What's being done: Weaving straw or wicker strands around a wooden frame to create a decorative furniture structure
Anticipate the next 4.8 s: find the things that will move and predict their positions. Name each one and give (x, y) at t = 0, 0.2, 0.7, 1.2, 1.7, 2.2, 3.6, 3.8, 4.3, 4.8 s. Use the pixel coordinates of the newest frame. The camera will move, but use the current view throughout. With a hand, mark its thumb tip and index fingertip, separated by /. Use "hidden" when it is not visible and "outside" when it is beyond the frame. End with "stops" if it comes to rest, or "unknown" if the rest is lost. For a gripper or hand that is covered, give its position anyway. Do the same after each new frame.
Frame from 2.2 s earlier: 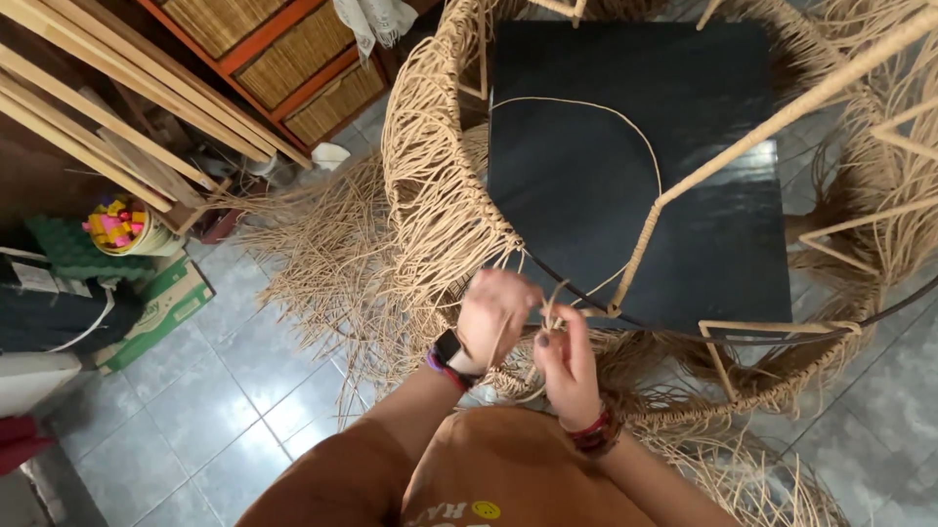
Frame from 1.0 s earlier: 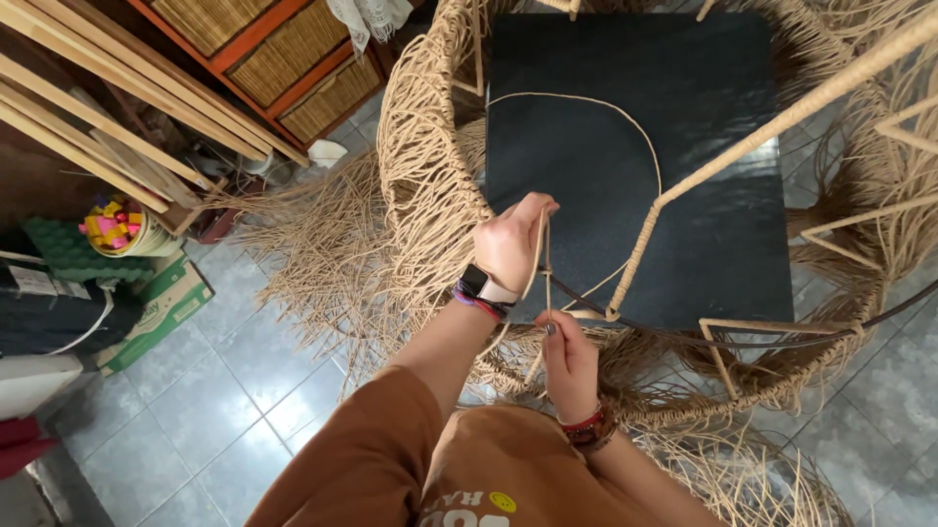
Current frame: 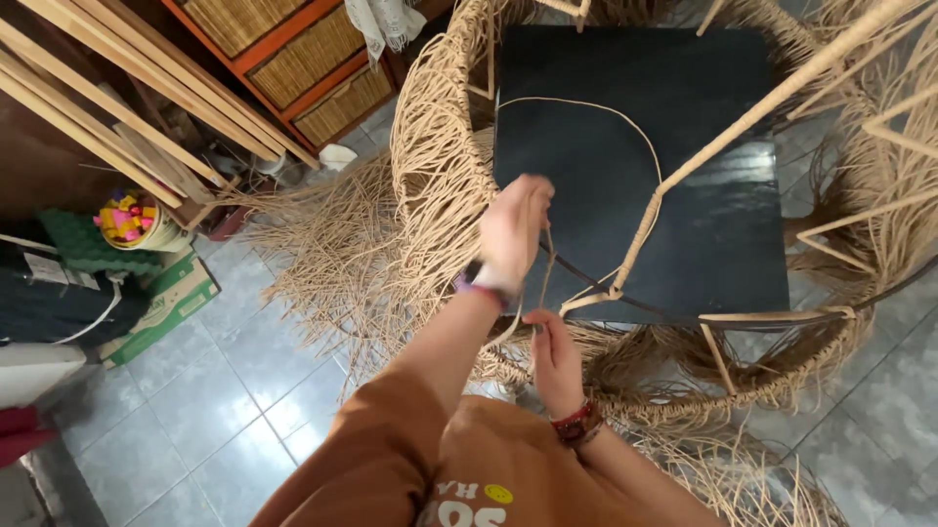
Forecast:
round frame with woven straw fringe: (668, 183) (668, 183) (655, 182) (648, 181) outside stops
folded tan straw strand: (550, 263) (534, 283) (523, 262) (470, 260) hidden hidden hidden hidden hidden hidden
left hand: (537, 192)/(545, 196) (518, 299)/(531, 295) (515, 285)/(531, 274) (394, 254)/(380, 226) (492, 358)/(508, 347) outside outside outside outside outside
right hand: (541, 329)/(524, 324) (510, 351)/(509, 353) (545, 255)/(550, 249) (531, 235)/(539, 233) (555, 337)/(570, 302) outside outside outside outside outside

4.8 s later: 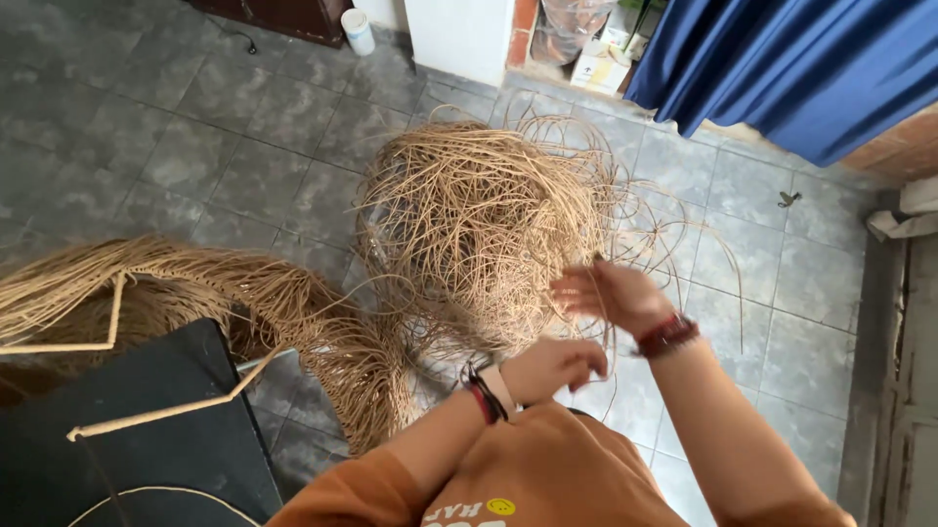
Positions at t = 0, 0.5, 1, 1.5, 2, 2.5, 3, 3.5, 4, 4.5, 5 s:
long tan straw strands: (604, 337) (600, 302) (605, 303) (610, 284) (599, 278) (575, 238) (586, 191) (565, 202) (585, 200) (553, 178) (590, 189)
left hand: (586, 359)/(607, 360) (582, 330)/(597, 336) (587, 277)/(604, 287) (582, 317)/(601, 319) (589, 249)/(600, 263) (573, 244)/(572, 254) (553, 162)/(555, 191) (521, 155)/(519, 176) (533, 139)/(529, 165) (498, 87)/(506, 113) (574, 223)/(582, 224)
right hand: (594, 259)/(562, 276) (601, 257)/(588, 265) (632, 293)/(598, 299) (618, 249)/(610, 257) (647, 302)/(619, 314) (578, 245)/(574, 240) (604, 197)/(587, 191) (592, 214)/(582, 201) (610, 229)/(604, 217) (594, 219)/(587, 211) (603, 207)/(586, 204)

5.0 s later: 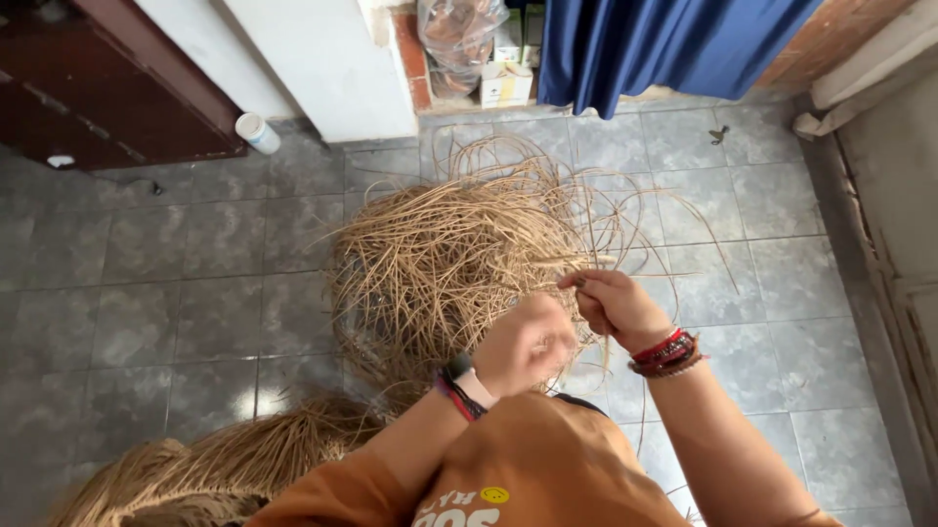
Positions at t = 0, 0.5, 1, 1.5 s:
long tan straw strands: (564, 284) (669, 325) (602, 315) (586, 311)
left hand: (568, 340)/(577, 338) (521, 276)/(514, 290) (543, 278)/(542, 286) (529, 271)/(523, 283)
right hand: (581, 285)/(563, 286) (734, 349)/(729, 369) (639, 338)/(625, 355) (629, 326)/(611, 337)

